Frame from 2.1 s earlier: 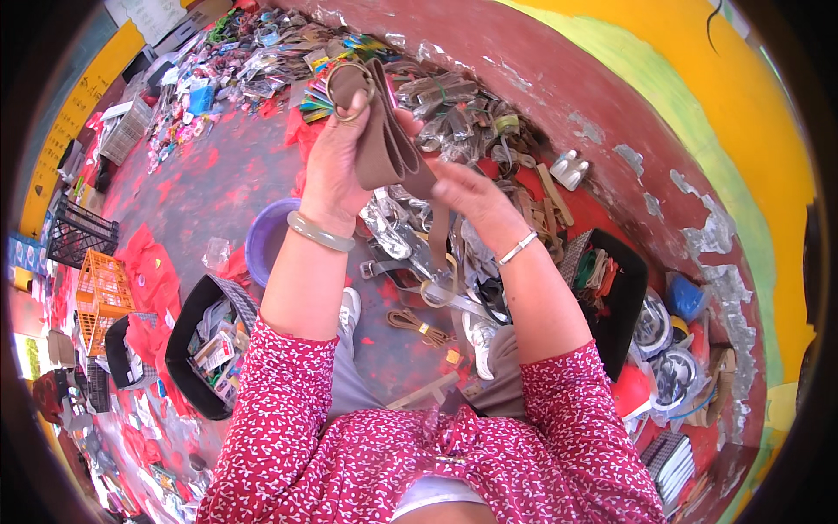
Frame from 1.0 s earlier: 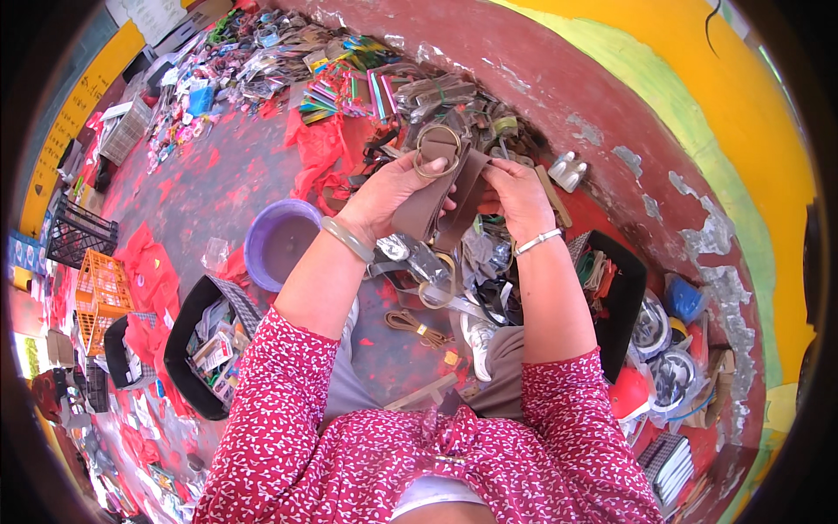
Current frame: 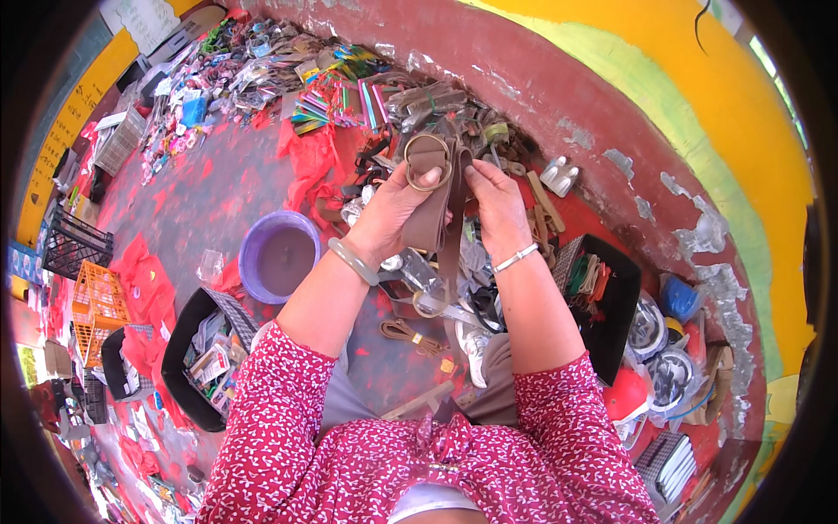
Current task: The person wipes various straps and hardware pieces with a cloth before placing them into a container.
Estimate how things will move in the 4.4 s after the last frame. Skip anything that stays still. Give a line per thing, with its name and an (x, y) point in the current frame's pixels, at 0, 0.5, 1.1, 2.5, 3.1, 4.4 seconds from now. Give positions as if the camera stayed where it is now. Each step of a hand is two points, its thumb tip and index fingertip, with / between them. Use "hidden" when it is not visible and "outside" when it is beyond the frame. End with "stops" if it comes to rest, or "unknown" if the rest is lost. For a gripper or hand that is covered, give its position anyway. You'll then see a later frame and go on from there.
brown strap with brass rings: (432, 194) (428, 193) (434, 193) (418, 184) (415, 177) (597, 310)
left hand: (435, 169)/(440, 162) (425, 170)/(436, 174) (433, 168)/(440, 163) (406, 159)/(428, 154) (411, 158)/(423, 146) (459, 232)/(473, 244)
right hand: (470, 170)/(460, 162) (468, 171)/(459, 158) (476, 166)/(470, 163) (453, 177)/(442, 167) (444, 178)/(430, 173) (601, 302)/(598, 303)

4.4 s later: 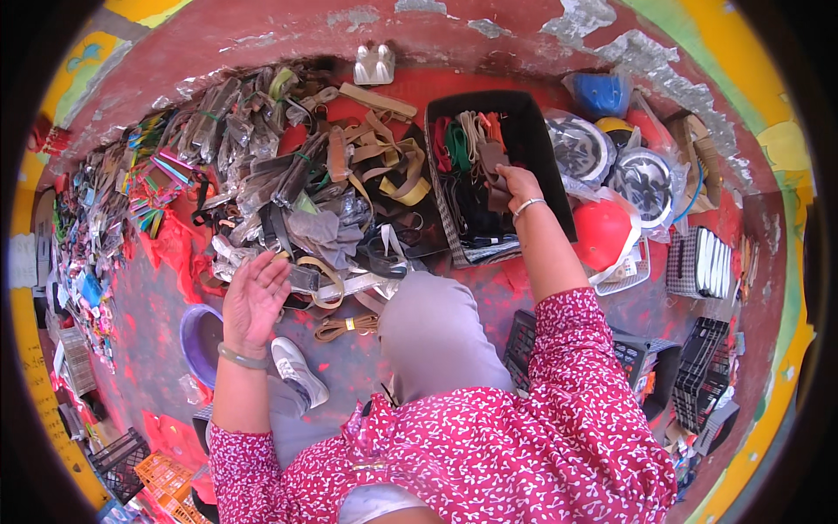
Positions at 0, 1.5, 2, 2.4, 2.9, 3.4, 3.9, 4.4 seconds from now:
brown strap with brass rings: (495, 177) (451, 187) (449, 187) (452, 187) hidden hidden hidden hidden
left hand: (245, 263)/(271, 254) (287, 298)/(301, 295) (286, 301)/(300, 298) (292, 303)/(306, 300) (276, 301)/(292, 297) (127, 335)/(130, 323) (134, 370)/(135, 359) (139, 354)/(141, 344)
right hand: (494, 166)/(492, 168) (448, 205)/(462, 188) (450, 212)/(454, 194) (451, 201)/(457, 189) (465, 181)/(475, 176) (285, 200)/(288, 198) (283, 237)/(276, 233) (281, 232)/(280, 230)

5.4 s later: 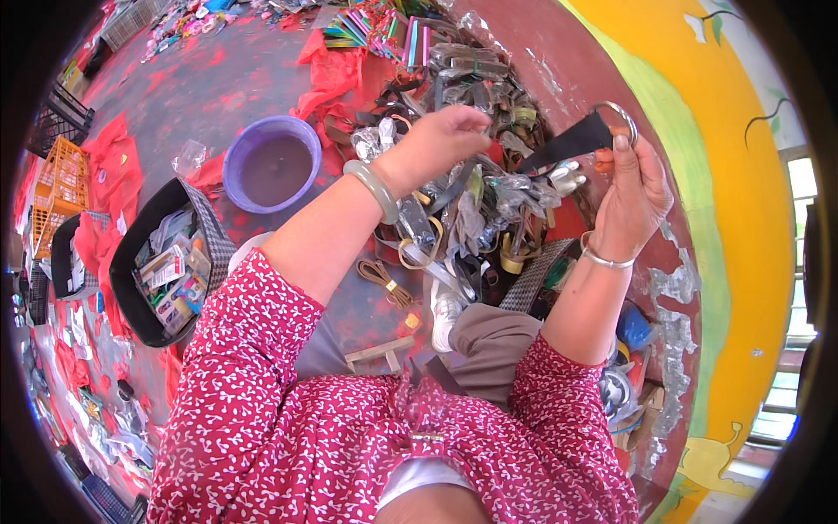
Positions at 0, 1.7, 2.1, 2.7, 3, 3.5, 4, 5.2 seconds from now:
black strap with silver rings: (576, 141) (626, 93) (473, 115) (431, 160) (425, 142) (432, 124) (466, 114) (500, 126)
gray wiping cloth: (466, 217) (466, 217) (466, 217) (466, 217) (466, 217) (474, 236) (541, 127) (479, 180)
left hand: (484, 136)/(489, 129) (356, 62)/(370, 53) (394, 88)/(409, 86) (408, 93)/(423, 109) (402, 77)/(426, 93) (420, 87)/(442, 84) (447, 91)/(468, 84) (501, 125)/(510, 121)
right hand: (619, 142)/(621, 136) (756, 173)/(765, 151) (672, 69)/(659, 54) (500, 262)/(496, 256) (449, 248)/(460, 235) (507, 226)/(502, 226) (613, 151)/(609, 130) (489, 154)/(483, 142)

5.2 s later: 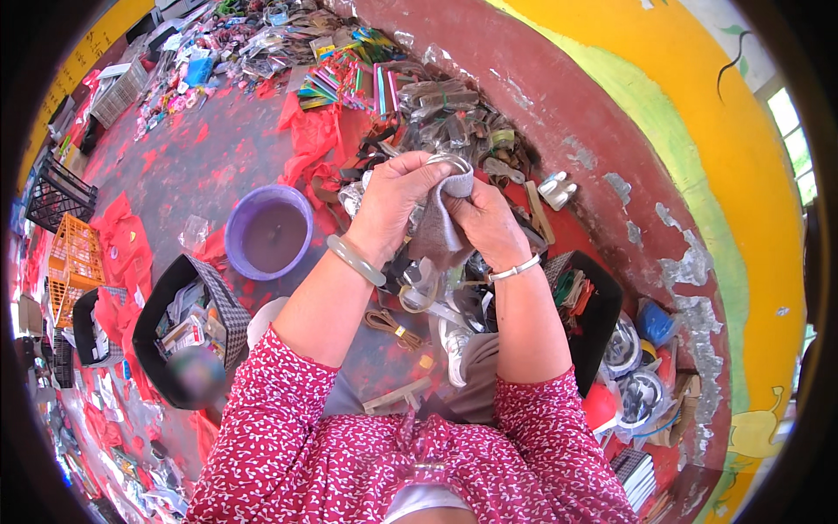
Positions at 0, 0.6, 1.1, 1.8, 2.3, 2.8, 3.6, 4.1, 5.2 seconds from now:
black strap with silver rings: (446, 166) (427, 156) (395, 181) (366, 205) (434, 189) (422, 183) (401, 175) (408, 205) (431, 304)
gray wiping cloth: (440, 223) (417, 227) (408, 254) (430, 320) (471, 250) (453, 221) (412, 250) (436, 327) (456, 228)
left hand: (441, 168)/(450, 161) (409, 134)/(423, 156) (372, 123)/(381, 128) (299, 107)/(303, 114) (388, 153)/(396, 158) (445, 170)/(463, 198) (391, 132)/(415, 143) (373, 126)/(391, 132) (460, 166)/(479, 185)
right hand: (440, 197)/(434, 186) (420, 195)/(406, 197) (402, 226)/(393, 230) (435, 305)/(431, 301) (494, 219)/(473, 208) (466, 190)/(454, 182) (411, 223)/(403, 229) (434, 306)/(431, 310) (463, 194)/(454, 189)

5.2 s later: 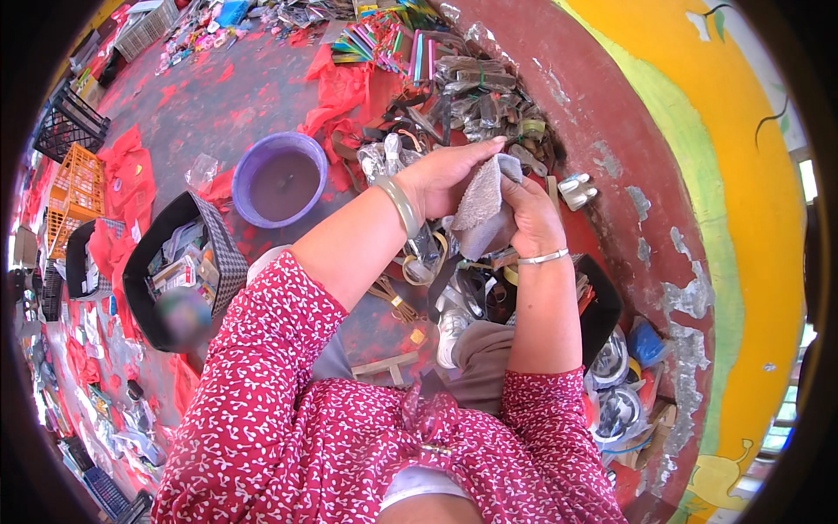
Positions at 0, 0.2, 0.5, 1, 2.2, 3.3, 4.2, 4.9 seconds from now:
black strap with silver rings: (443, 279) (436, 287) (467, 142) (454, 164) (502, 157) (445, 192) (493, 182) (433, 251)
gray wiping cloth: (484, 206) (472, 209) (454, 219) (444, 276) (482, 212) (445, 315) (512, 213) (479, 215)
left hand: (499, 143)/(514, 167) (484, 130)/(501, 147) (470, 118)/(487, 134) (450, 101)/(465, 112) (503, 138)/(523, 164) (444, 98)/(459, 111) (478, 141)/(489, 171) (500, 141)/(514, 157)
right hand: (497, 173)/(487, 166) (478, 171)/(469, 168) (461, 178)/(450, 179) (445, 245)/(430, 255) (496, 179)/(486, 172) (437, 296)/(423, 302) (537, 175)/(523, 168) (483, 173)/(476, 172)

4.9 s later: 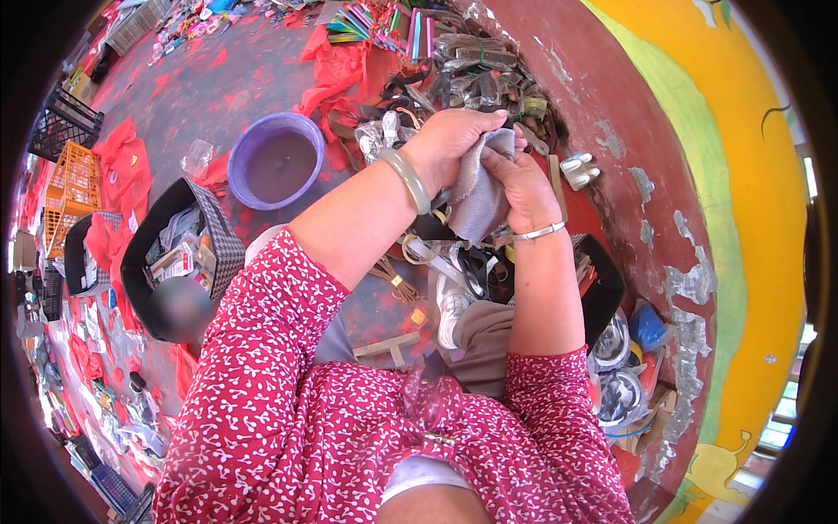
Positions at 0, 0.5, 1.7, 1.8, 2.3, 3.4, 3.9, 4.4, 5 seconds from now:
black strap with silver rings: (432, 228) (448, 128) (480, 152) (429, 207) (497, 139) (472, 197) (473, 138) (477, 114) (432, 213)
gray wiping cloth: (479, 190) (437, 222) (508, 209) (490, 207) (577, 189) (512, 159) (535, 155) (483, 155) (488, 169)
left hand: (500, 114)/(516, 131) (449, 75)/(468, 85) (469, 100)/(459, 118) (517, 144)/(515, 163) (497, 126)/(497, 129) (506, 155)/(524, 138) (472, 115)/(483, 101) (486, 101)/(492, 93) (488, 115)/(498, 109)
right hand: (483, 147)/(476, 146) (439, 194)/(431, 196) (517, 178)/(506, 176) (511, 175)/(498, 183) (622, 166)/(602, 162) (519, 128)/(522, 124) (586, 134)/(559, 121) (518, 130)/(496, 112) (495, 139)/(489, 123)

